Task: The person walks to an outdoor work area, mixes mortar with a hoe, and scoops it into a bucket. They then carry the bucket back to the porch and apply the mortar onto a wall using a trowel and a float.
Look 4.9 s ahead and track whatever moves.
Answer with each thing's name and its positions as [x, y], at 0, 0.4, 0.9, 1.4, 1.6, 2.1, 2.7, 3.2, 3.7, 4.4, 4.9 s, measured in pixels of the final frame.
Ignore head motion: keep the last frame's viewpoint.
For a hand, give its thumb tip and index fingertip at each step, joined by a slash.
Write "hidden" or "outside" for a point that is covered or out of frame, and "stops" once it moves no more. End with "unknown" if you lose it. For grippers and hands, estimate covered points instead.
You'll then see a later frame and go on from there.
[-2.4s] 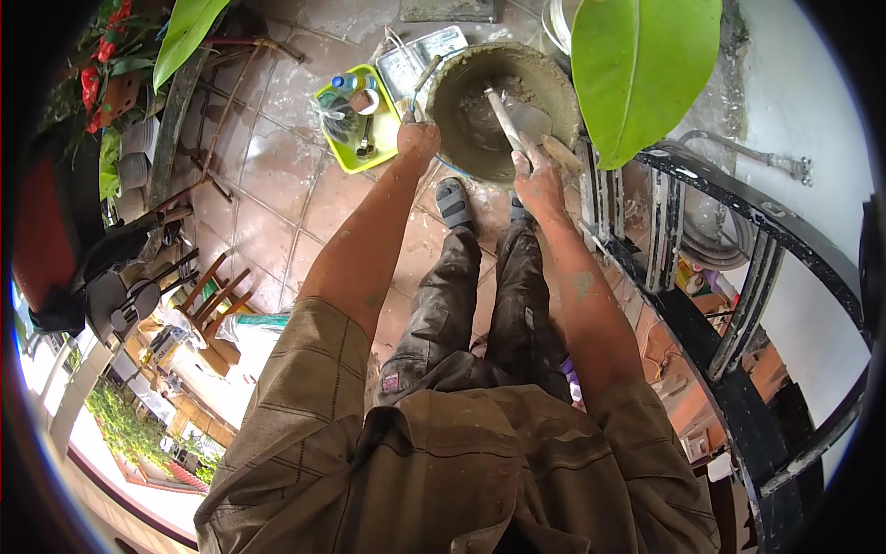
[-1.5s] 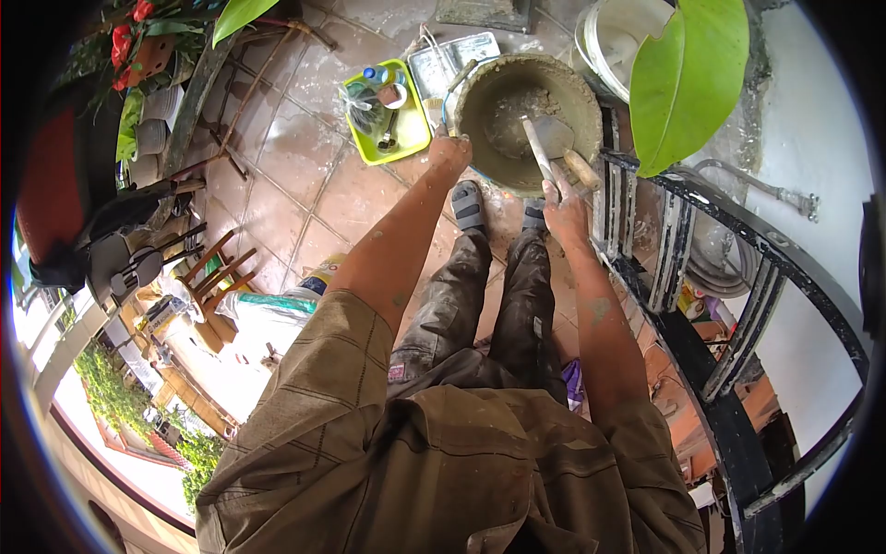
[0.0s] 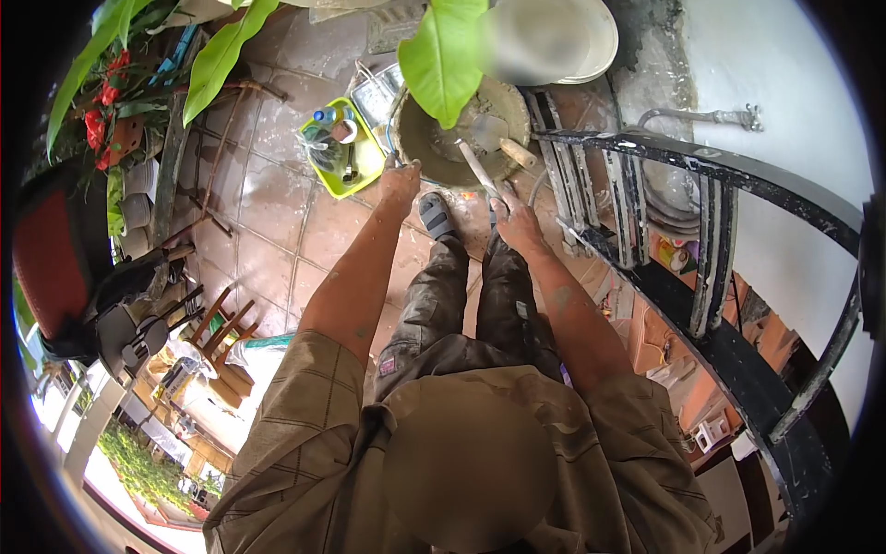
green mortar-stained bucket: [464, 127] [468, 125] [464, 127] [465, 127] [473, 127] [469, 128] [468, 137] [457, 144] [454, 141] [470, 131] [468, 133]
grey water hose: [480, 173] [489, 178] [495, 175] [479, 168] [464, 167] [464, 156] [467, 174] [468, 184] [469, 193] [476, 217] [458, 181]
left hand: [415, 187]/[412, 166] [420, 191]/[416, 166] [416, 181]/[417, 168] [416, 168]/[413, 167] [429, 161]/[417, 170] [473, 162]/[468, 167] [472, 183]/[464, 161] [475, 186]/[467, 178] [472, 182]/[470, 180] [468, 158]/[466, 171] [463, 155]/[458, 175]
right hand: [495, 201]/[500, 188] [502, 206]/[508, 187] [511, 203]/[514, 187] [490, 196]/[496, 184] [473, 195]/[481, 184] [476, 195]/[483, 177] [494, 183]/[496, 176] [482, 183]/[472, 174] [461, 180]/[439, 159] [530, 247]/[531, 228] [467, 213]/[474, 186]

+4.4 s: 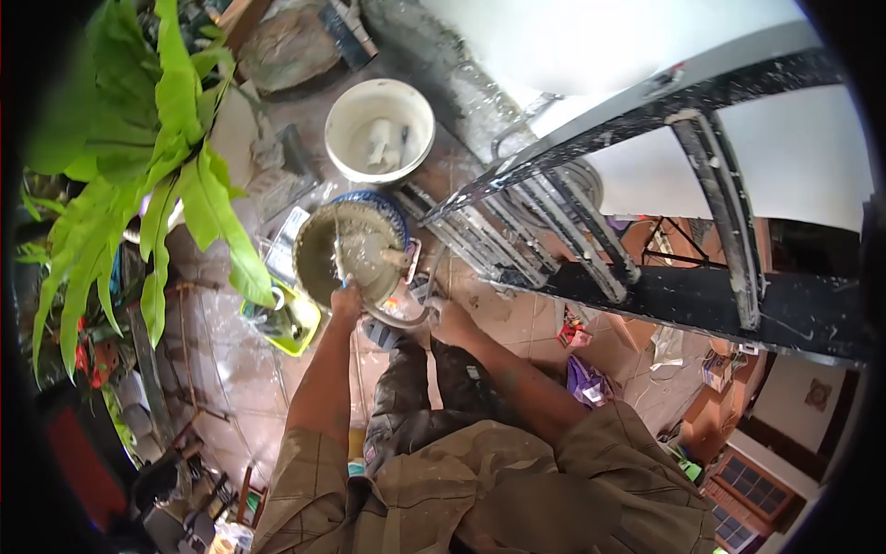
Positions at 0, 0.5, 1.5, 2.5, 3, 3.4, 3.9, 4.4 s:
grey water hose: [382, 317] [358, 297] [362, 300] [385, 299] stops
left hand: [356, 276]/[362, 286] [353, 276]/[360, 291] [353, 275]/[355, 271] [377, 278]/[371, 266] [374, 272]/[371, 262] [379, 276]/[378, 270] [372, 270]/[366, 262] [372, 270]/[362, 261]
right hand: [429, 316]/[423, 302] [373, 318]/[369, 295] [371, 311]/[367, 288] [404, 316]/[400, 293] [411, 313]/[405, 300] [414, 310]/[409, 298] [416, 315]/[411, 305] [416, 318]/[414, 307]

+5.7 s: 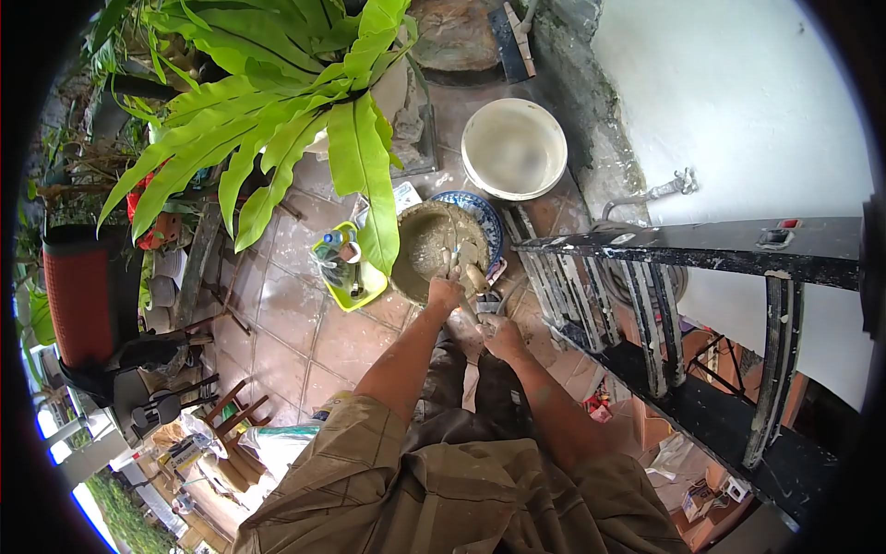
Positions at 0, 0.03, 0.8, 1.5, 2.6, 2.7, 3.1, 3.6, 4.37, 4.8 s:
left hand: [461, 277]/[466, 276] [461, 276]/[467, 276] [459, 290]/[457, 293] [459, 282]/[467, 285] [460, 289]/[465, 293] [460, 288]/[466, 291] [461, 285]/[469, 287] [461, 285]/[469, 286] [462, 287]/[464, 278] [464, 283]/[464, 273]

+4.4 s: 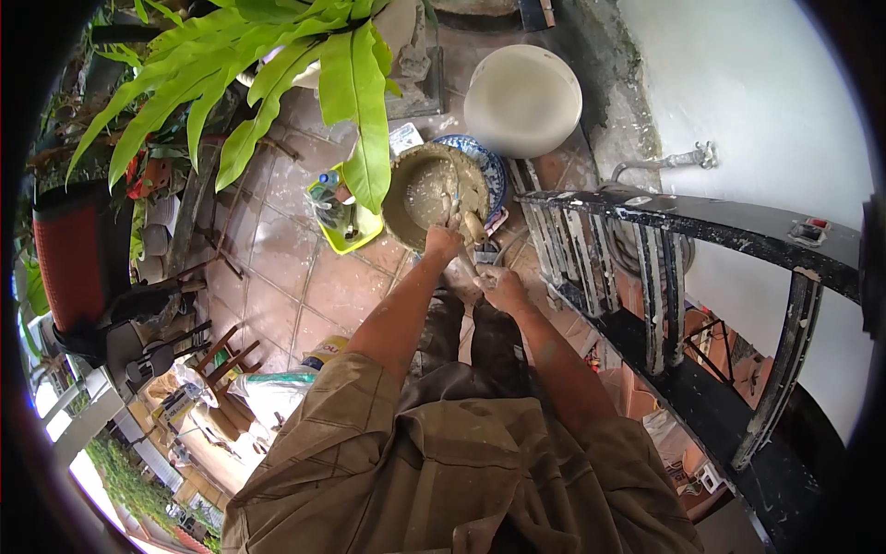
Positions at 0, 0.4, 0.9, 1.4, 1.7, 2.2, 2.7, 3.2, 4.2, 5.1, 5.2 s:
green mortar-stained bucket: [433, 195] [434, 197] [435, 197] [436, 197] [432, 197] [432, 198] [433, 198] [433, 195] [424, 198] [352, 405] [352, 425]
wooden-handled trowel: [469, 212] [469, 212] [469, 212] [469, 212] [469, 212] [469, 212] [469, 212] [469, 212] [461, 216] [378, 349] [376, 374]
grey water hose: [462, 255] [463, 256] [462, 257] [462, 258] [468, 262] [469, 266] [470, 266] [454, 246] [491, 180] [392, 333] [381, 383]
left hand: [460, 232]/[463, 223] [463, 229]/[463, 218] [460, 235]/[465, 236] [458, 234]/[466, 239] [463, 238]/[464, 240] [462, 240]/[462, 224] [460, 241]/[461, 235] [453, 224]/[452, 214] [428, 223]/[427, 220] [344, 396]/[363, 394] [341, 418]/[359, 414]
right hand: [477, 280]/[480, 266] [477, 281]/[480, 265] [479, 280]/[483, 266] [619, 262]/[619, 245] [722, 204]/[729, 196] [697, 156]/[703, 151] [734, 205]/[729, 205] [449, 257]/[463, 239] [460, 244]/[473, 221] [400, 365]/[379, 354] [395, 395]/[372, 385]

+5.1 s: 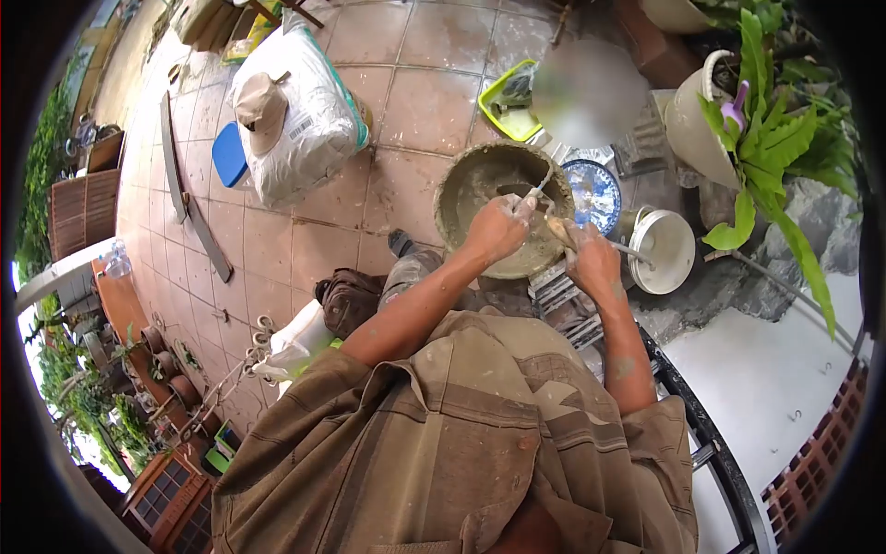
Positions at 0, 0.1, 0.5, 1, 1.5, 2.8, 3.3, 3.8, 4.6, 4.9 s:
green mortar-stained bucket: [504, 208] [466, 210] [321, 238] [249, 265] [212, 277] [122, 231] [108, 207] [105, 167] [98, 126] [98, 115]
wooden-handled trowel: [544, 213] [537, 224] [411, 183] [313, 263] [223, 198] [142, 225] [125, 184] [126, 155] [110, 115] [109, 107]
grey water hose: [623, 249] [613, 261] [448, 275] hidden hidden hidden hidden hidden hidden hidden
left hand: [532, 204]/[521, 217] [493, 201]/[488, 217] [336, 222]/[344, 244] [236, 253]/[251, 259] [192, 275]/[202, 277] [117, 224]/[122, 225] [105, 197]/[109, 197] [103, 162]/[106, 162] [97, 121]/[99, 122] [97, 111]/[99, 111]
right hand: [575, 252]/[571, 227] [570, 264]/[566, 236] [449, 220]/[423, 200] [327, 259]/[311, 244] [228, 186]/[216, 187] [134, 216]/[133, 218] [126, 195]/[121, 188] [121, 148]/[120, 149] [107, 111]/[106, 113] [107, 105]/[107, 105]

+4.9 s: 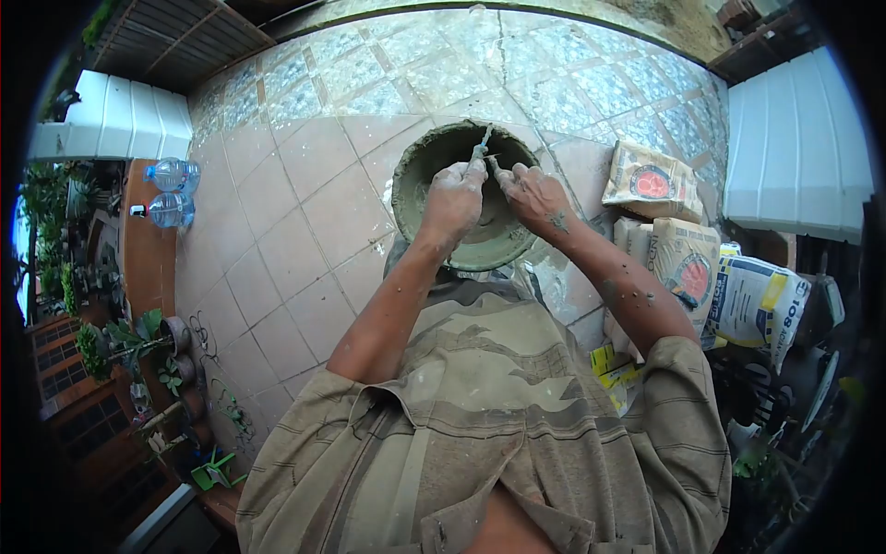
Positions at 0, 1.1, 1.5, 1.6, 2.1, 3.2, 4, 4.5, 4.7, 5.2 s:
green mortar-stained bucket: [468, 195] outside outside outside outside outside outside outside outside outside
wooden-handled trowel: [491, 166] outside outside outside outside outside outside outside outside outside
left hand: [479, 162]/[486, 180] outside outside outside outside outside outside outside outside outside
right hand: [516, 191]/[510, 181] outside outside outside outside outside outside outside outside outside

